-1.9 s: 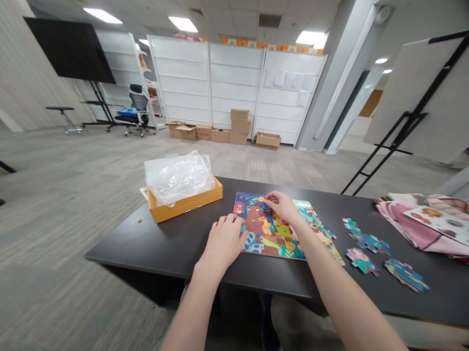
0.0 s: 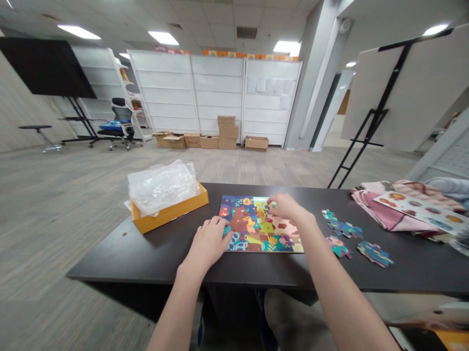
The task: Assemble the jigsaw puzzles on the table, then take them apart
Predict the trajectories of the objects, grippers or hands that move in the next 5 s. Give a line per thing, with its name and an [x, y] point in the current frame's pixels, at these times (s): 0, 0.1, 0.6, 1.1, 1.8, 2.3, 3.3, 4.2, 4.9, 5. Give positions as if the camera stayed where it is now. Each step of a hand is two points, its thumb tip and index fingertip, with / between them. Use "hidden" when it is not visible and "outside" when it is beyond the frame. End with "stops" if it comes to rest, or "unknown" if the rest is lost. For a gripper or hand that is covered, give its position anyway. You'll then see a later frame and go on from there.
small dark blue puzzle piece: [273, 206] [269, 206] [259, 206] [256, 207] [253, 209] stops
blue-teal puzzle piece: [343, 228] [343, 228] [343, 228] [343, 228] [343, 228] [342, 228] [341, 227] [326, 221] [321, 225] [321, 225]
right hand: [270, 211]/[267, 206] [267, 213]/[265, 208] [257, 210]/[254, 204] [260, 209]/[253, 207] [278, 190]/[275, 189] [325, 210]/[323, 209] [337, 232]/[339, 223] [335, 218]/[332, 217] [336, 225]/[342, 220] [330, 219]/[335, 212]

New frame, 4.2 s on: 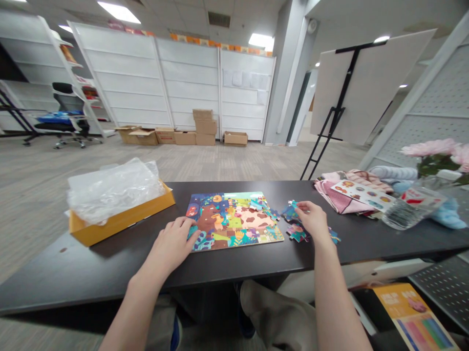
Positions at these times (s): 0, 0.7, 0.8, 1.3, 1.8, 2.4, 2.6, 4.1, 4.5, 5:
blue patterned puzzle piece: [309, 218] [309, 218] [309, 218] [309, 218] [309, 218] [310, 215] [309, 216] [206, 212] [226, 214] [219, 231]
left hand: [197, 231]/[194, 228] [197, 231]/[195, 228] [197, 231]/[195, 228] [198, 232]/[195, 228] [197, 232]/[195, 228] [198, 232]/[196, 229] [198, 233]/[196, 230] [210, 221]/[210, 220] [196, 223]/[199, 222] [197, 226]/[201, 225]
right hand: [298, 208]/[296, 207] [300, 214]/[305, 209] [294, 209]/[299, 203] [248, 195]/[245, 193] [247, 198]/[243, 195] [313, 219]/[311, 212] [311, 220]/[307, 212] [219, 234]/[218, 224] [234, 214]/[234, 210] [229, 234]/[228, 230]

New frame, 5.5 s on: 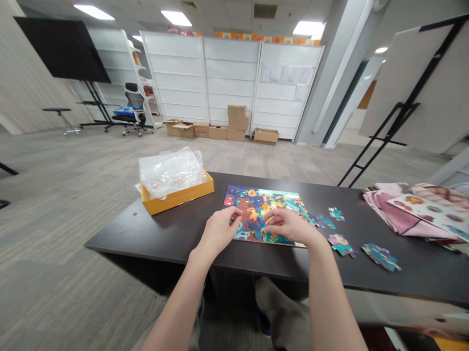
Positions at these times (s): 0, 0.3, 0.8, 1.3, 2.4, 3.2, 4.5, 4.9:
blue patterned puzzle piece: [259, 223] [256, 223] [273, 203] [268, 213] [265, 206] [260, 204] [266, 205] [266, 205]
left hand: [238, 219]/[242, 219] [247, 220]/[251, 219] [245, 214]/[250, 212] [249, 220]/[251, 221] stops
right hand: [264, 232]/[265, 225] [263, 229]/[263, 222] [276, 208]/[279, 205] [274, 220]/[276, 215] [269, 211]/[269, 208] [264, 210]/[261, 207] [308, 216]/[310, 213] [291, 211]/[291, 207]

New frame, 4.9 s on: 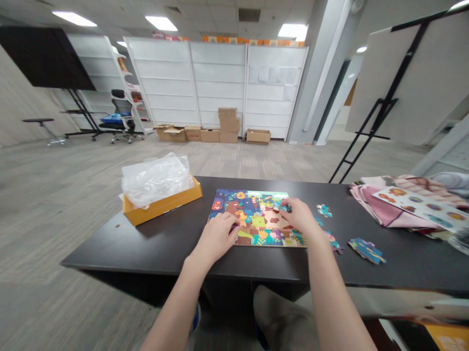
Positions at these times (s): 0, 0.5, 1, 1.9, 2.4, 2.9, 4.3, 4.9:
teal and white puzzle piece: [283, 207] [258, 204] [235, 212] [285, 201] [341, 223] hidden [340, 225] [340, 225]
navy and teal puzzle piece: [301, 218] [301, 218] [301, 218] [301, 218] [301, 218] [301, 218] [257, 210] [248, 208]
left hand: [237, 226]/[239, 228] [239, 215]/[240, 213] [234, 211]/[235, 207] [232, 218]/[233, 217] [241, 215]/[240, 215] [249, 218]/[244, 218] [255, 218]/[253, 211] [244, 219]/[243, 208]
right hand: [280, 211]/[280, 207] [257, 214]/[260, 203] [240, 215]/[240, 208] [291, 197]/[289, 196] [349, 217]/[347, 216] [320, 229]/[321, 226] [264, 223]/[263, 211] [255, 216]/[254, 210]

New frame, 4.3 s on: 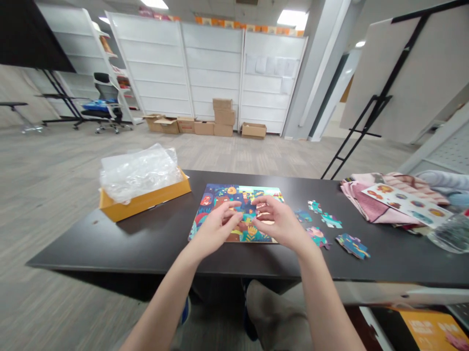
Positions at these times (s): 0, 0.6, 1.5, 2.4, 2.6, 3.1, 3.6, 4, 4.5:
navy and teal puzzle piece: [247, 206] [238, 204] [256, 202] [265, 212] [276, 207] [240, 210] stops
light blue puzzle piece: [276, 202] [276, 202] [276, 202] [276, 202] [275, 202] [274, 202] [273, 202] [276, 200] [294, 196]
left hand: [243, 214]/[242, 207] [232, 216]/[232, 204] [229, 213]/[233, 206] [233, 224]/[239, 223] [234, 225]/[238, 225] [241, 220]/[239, 201] [236, 218]/[236, 204] [240, 216]/[240, 200] [236, 219]/[237, 202]
right hand: [253, 220]/[253, 208] [244, 213]/[243, 206] [256, 209]/[257, 201] [265, 216]/[270, 215] [276, 208]/[279, 208] [247, 214]/[247, 213] [278, 200]/[281, 199] [271, 205]/[275, 199] [295, 195]/[297, 193]

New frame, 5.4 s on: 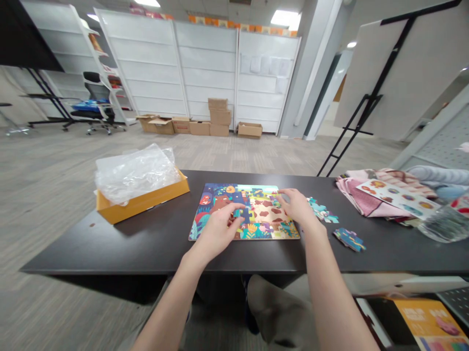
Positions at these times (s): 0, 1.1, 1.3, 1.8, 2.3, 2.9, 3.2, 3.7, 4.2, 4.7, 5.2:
teal and white puzzle piece: [331, 217] [331, 217] [331, 217] [331, 217] [331, 217] [331, 217] [324, 212] [325, 209] [313, 209] [312, 206] hidden
navy and teal puzzle piece: [242, 214] [232, 209] [232, 209] [232, 209] [230, 210] [232, 209] stops
light blue puzzle piece: [320, 210] [320, 210] [320, 210] [320, 210] [320, 210] [320, 210] [320, 210] [320, 210] [306, 208] [299, 209] [299, 209]
left hand: [241, 218]/[245, 210] [230, 215]/[234, 207] [230, 215]/[234, 207] [230, 214]/[234, 207] [229, 214]/[233, 206] [229, 214]/[233, 206] stops
right hand: [278, 196]/[276, 193] [286, 210]/[290, 210] [284, 212]/[285, 209] [286, 219]/[283, 210] [286, 223]/[282, 213] [322, 213]/[330, 211] [316, 212]/[320, 208] [319, 211]/[323, 207] [315, 204]/[319, 205] [309, 203]/[315, 209] unknown

